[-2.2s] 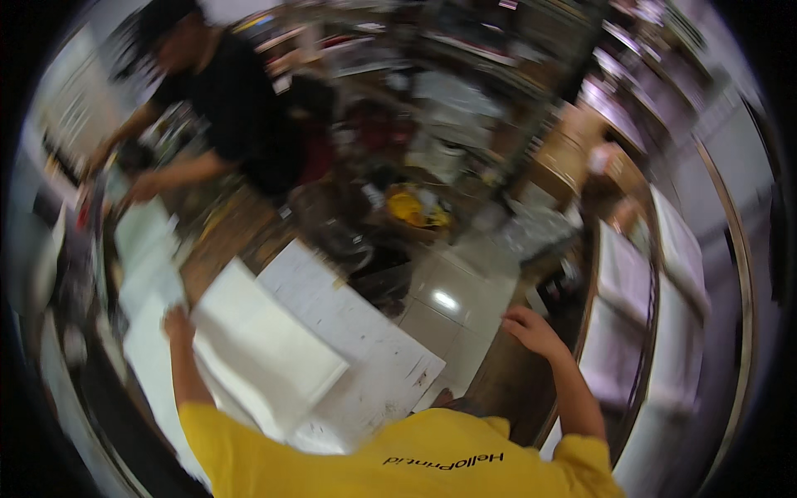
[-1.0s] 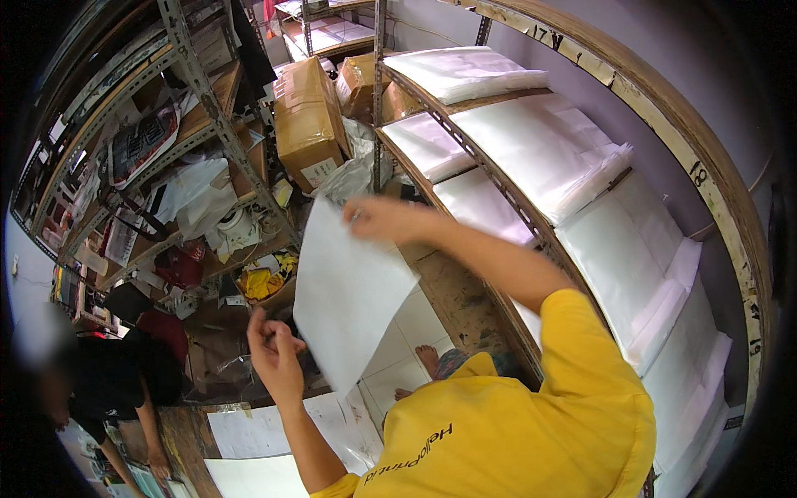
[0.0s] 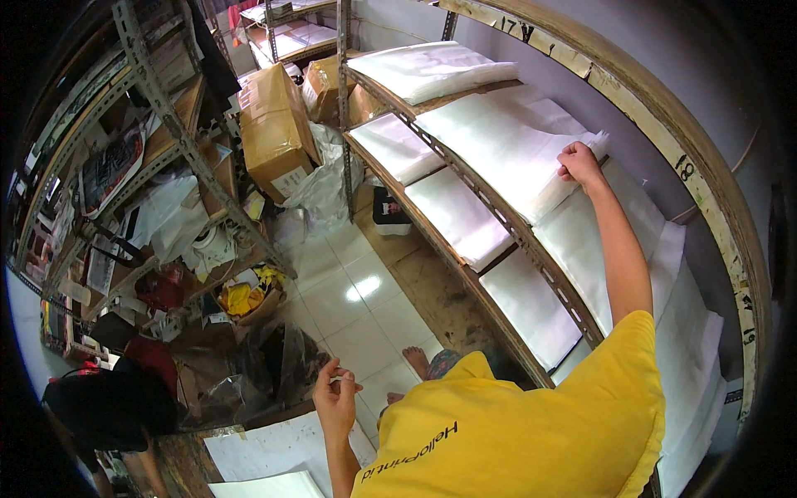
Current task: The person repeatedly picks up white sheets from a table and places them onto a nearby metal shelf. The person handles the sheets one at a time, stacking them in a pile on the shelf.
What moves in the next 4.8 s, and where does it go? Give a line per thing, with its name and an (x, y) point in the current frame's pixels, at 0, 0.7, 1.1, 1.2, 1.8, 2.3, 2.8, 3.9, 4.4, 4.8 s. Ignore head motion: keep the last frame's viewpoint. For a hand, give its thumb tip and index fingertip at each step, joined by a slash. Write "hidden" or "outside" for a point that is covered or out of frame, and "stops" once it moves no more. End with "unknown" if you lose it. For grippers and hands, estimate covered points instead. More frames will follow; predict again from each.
white translucent sheet: hidden outside outside outside outside (248, 467) (296, 368) (394, 341) (391, 356) (390, 355)
left hand: (348, 374)/(340, 361) (337, 416)/(322, 403) (280, 492)/(269, 492) outside outside (270, 410)/(262, 401) (281, 484)/(269, 476) outside outside outside
right hand: (560, 156)/(563, 153) (572, 131)/(574, 128) (367, 162)/(360, 160) (329, 215)/(320, 210) (308, 345)/(297, 337) (311, 436)/(297, 429) (349, 291)/(347, 289) (400, 299)/(401, 299) (398, 309)/(400, 308) (397, 304)/(400, 306)

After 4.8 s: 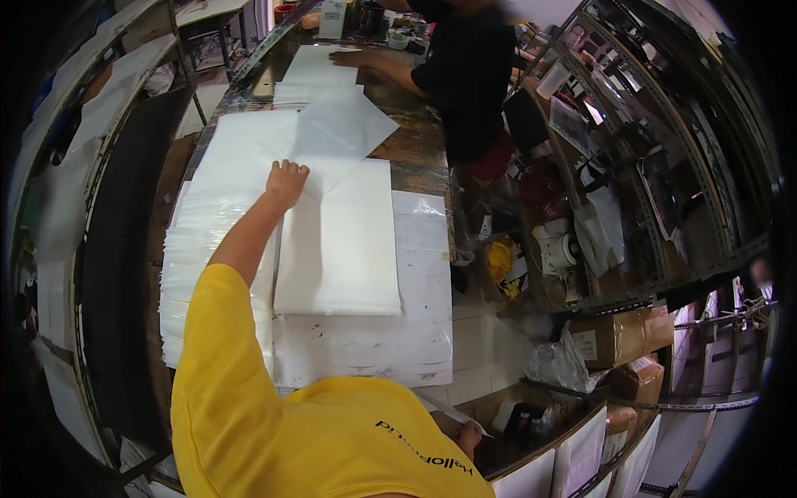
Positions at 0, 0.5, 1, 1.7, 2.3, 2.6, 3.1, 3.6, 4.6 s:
white translucent sheet: (448, 413) (457, 409) (543, 387) (662, 464) (644, 470) (644, 458) stops
white translucent sheet: (339, 134) (369, 133) (507, 258) (572, 360) (579, 382) (592, 386) (603, 381) (543, 365) (595, 366)
white translucent sheet: hidden hidden hidden hidden hidden hidden hidden (366, 72) (361, 130)
left hand: (294, 185)/(298, 174) (326, 169)/(331, 164) (468, 266)/(482, 262) (530, 341)/(541, 334) (548, 351)/(554, 349) (550, 360)/(558, 355) (571, 393)/(578, 386) (467, 307)/(461, 296) (302, 162)/(303, 157)
right hand: (470, 420)/(467, 422) (469, 418)/(477, 418) (572, 388)/(575, 387) outside outside outside (605, 394)/(601, 381) (562, 367)/(560, 367) (587, 376)/(592, 366)

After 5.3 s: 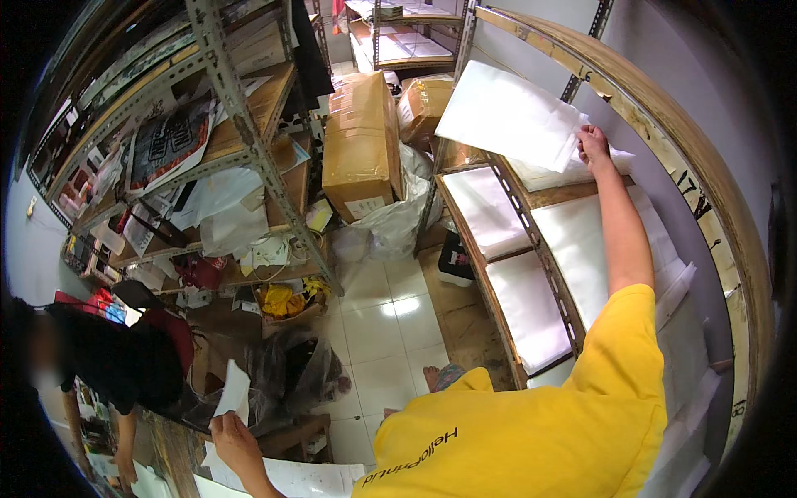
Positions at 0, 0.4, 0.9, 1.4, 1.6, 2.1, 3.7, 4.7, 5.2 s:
white translucent sheet: (508, 115) (527, 140) (529, 142) (521, 154) stops
white translucent sheet: (233, 392) (296, 358) (335, 371) (324, 368) (362, 413) (362, 367) (391, 351) (514, 207) (516, 221)
white translucent sheet: hidden hidden hidden hidden hidden hidden outside (352, 336) (381, 340)
left hand: (233, 423)/(231, 420) (281, 397)/(279, 391) (303, 398)/(302, 394) (348, 384)/(347, 383) (355, 380)/(350, 379) (285, 471)/(283, 466) outside (345, 382)/(340, 367) (361, 374)/(357, 370)
right hand: (572, 133)/(575, 128) (571, 153)/(571, 154) (574, 158)/(573, 161) (402, 296)/(377, 277) (351, 378)/(341, 365) (376, 345)/(378, 343) (406, 330)/(396, 321) (564, 205)/(568, 204) (591, 221)/(593, 223)

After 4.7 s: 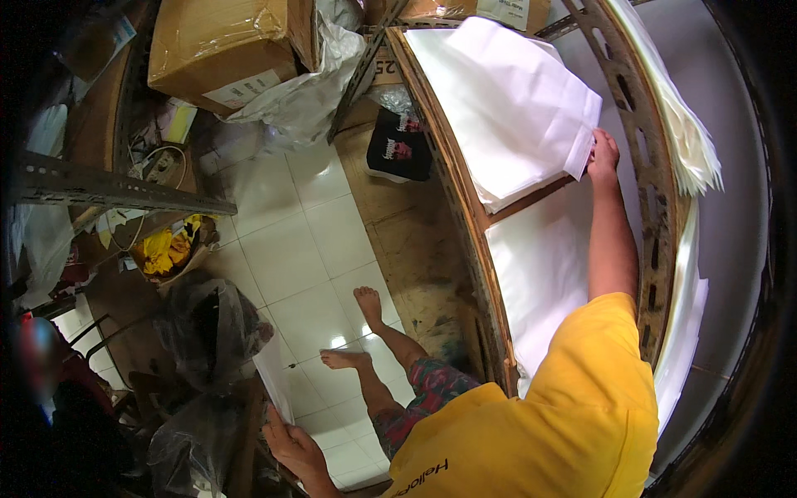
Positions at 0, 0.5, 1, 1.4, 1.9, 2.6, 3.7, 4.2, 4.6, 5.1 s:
white translucent sheet: (523, 106) (508, 118) (517, 93) (517, 93) (517, 93) (517, 93) (517, 93) hidden hidden hidden
white translucent sheet: (271, 373) (318, 359) (305, 378) outside (297, 423) (316, 387) (428, 155) (502, 108) (498, 109) (523, 144)
white translucent sheet: hidden hidden hidden hidden hidden hidden outside (294, 457) (327, 457) (351, 472)
left hand: (286, 429)/(271, 408) (302, 410)/(293, 399) (317, 420)/(309, 413) (352, 432)/(340, 425) outside outside outside (296, 486)/(281, 473) (309, 481)/(297, 470) (351, 445)/(342, 436)
right hand: (591, 128)/(594, 127) (608, 155)/(607, 157) (593, 134)/(596, 130) (350, 424)/(338, 412) (302, 376)/(298, 372) (321, 338)/(313, 324) (524, 130)/(525, 124) (538, 157)/(547, 161) (539, 166)/(548, 169) (357, 439)/(331, 416)

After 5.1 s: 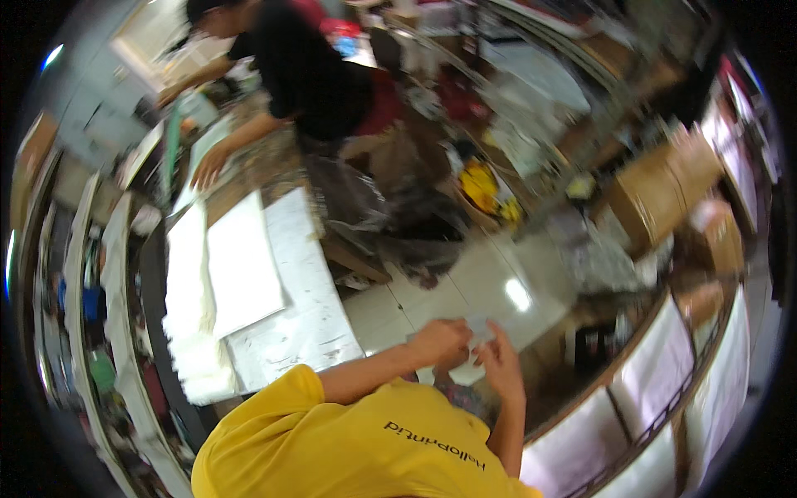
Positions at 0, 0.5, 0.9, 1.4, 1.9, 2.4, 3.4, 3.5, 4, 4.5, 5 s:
white translucent sheet: (467, 342) (397, 350) (411, 365) (421, 385) (536, 408) (569, 458) (566, 460) (558, 453) stops
white translucent sheet: hidden (210, 200) (210, 200) (218, 194) (389, 284) (462, 361) (451, 390) (445, 386) (387, 386) (424, 369) (422, 373)
left hand: (460, 346)/(465, 338) (339, 319)/(339, 305) (213, 253)/(210, 241) (216, 219)/(216, 215) (347, 302)/(368, 287) (389, 364)/(404, 355) (393, 385)/(403, 379) (392, 387)/(402, 382) (396, 414)/(402, 403) (257, 310)/(254, 301) (227, 285)/(218, 272)
right hand: (486, 345)/(493, 327) (444, 346)/(446, 347) (457, 378)/(460, 370) (447, 388)/(457, 377) (580, 449)/(583, 448) outside outside outside (408, 404)/(413, 398) (445, 382)/(449, 373) (452, 383)/(460, 377)

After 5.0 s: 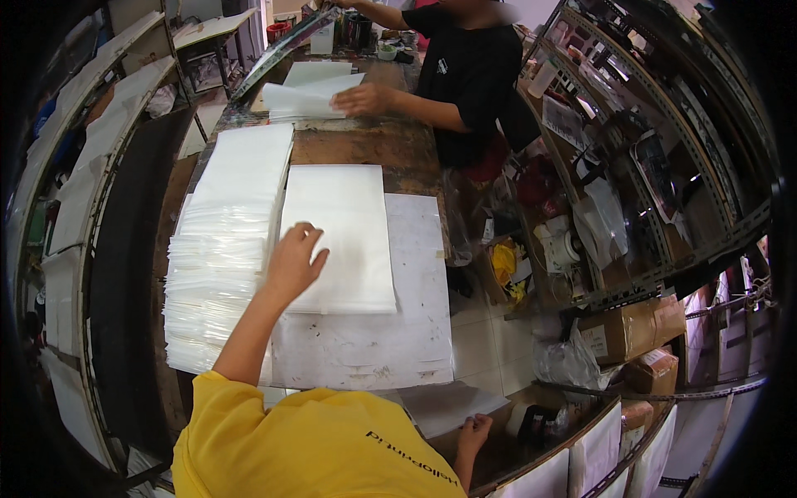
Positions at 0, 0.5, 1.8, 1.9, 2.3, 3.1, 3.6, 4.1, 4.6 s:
white translucent sheet: (446, 406) (443, 416) (517, 479) (515, 478) (510, 478) outside stops
white translucent sheet: (309, 100) (309, 100) (557, 389) (556, 404) (543, 445) (474, 443) (405, 435) (392, 450) outside
white translucent sheet: hidden hidden hidden hidden hidden (327, 101) (327, 101) (318, 125) (451, 306)
left hand: (323, 251)/(320, 230) (292, 204)/(302, 187) (476, 364)/(498, 363) (477, 375)/(498, 374) (470, 398)/(492, 398) (438, 445)/(446, 437) (305, 241)/(307, 213) (288, 173)/(286, 171) (421, 340)/(451, 340)
right hand: (470, 420)/(476, 417) (465, 433)/(474, 430) outside outside outside (454, 444)/(456, 439) (423, 441)/(432, 437) (402, 460)/(408, 458) outside

